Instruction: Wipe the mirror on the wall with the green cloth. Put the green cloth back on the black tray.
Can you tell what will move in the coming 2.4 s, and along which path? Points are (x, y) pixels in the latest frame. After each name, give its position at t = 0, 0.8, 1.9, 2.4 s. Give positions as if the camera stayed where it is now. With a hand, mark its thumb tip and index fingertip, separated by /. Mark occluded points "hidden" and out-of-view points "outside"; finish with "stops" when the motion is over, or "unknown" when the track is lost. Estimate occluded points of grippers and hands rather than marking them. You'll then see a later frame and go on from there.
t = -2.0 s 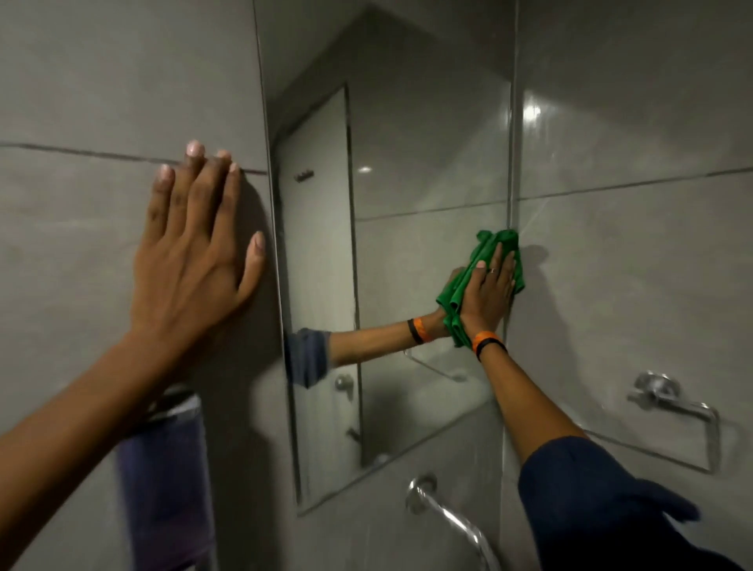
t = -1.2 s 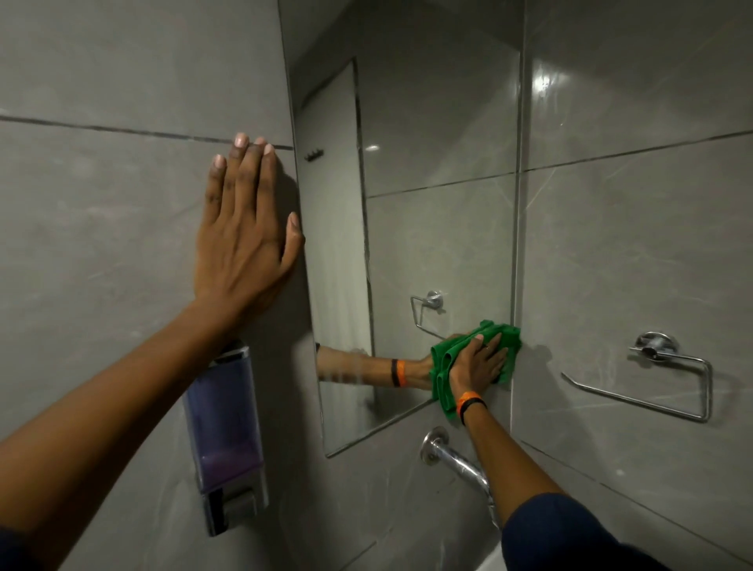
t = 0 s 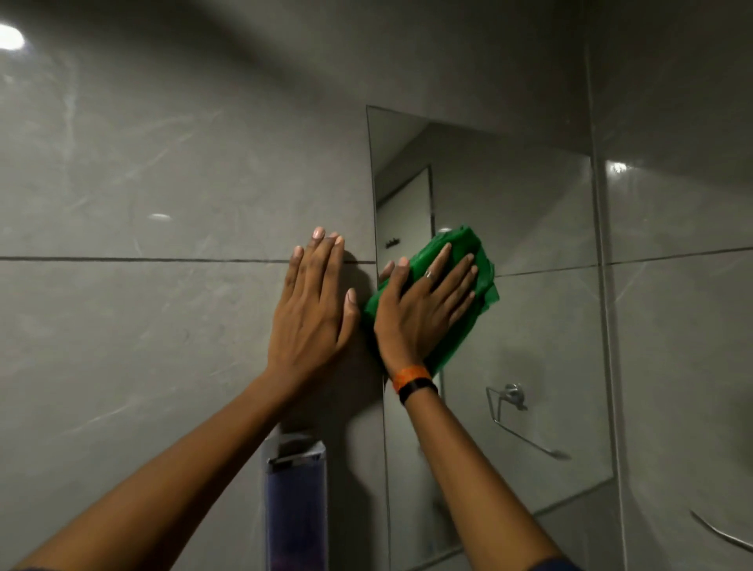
green cloth: (435, 299) (362, 143) outside hidden
left hand: (350, 286)/(329, 236) (212, 201)/(186, 141) outside unknown
right hand: (407, 256)/(453, 244) (336, 109)/(338, 89) outside unknown

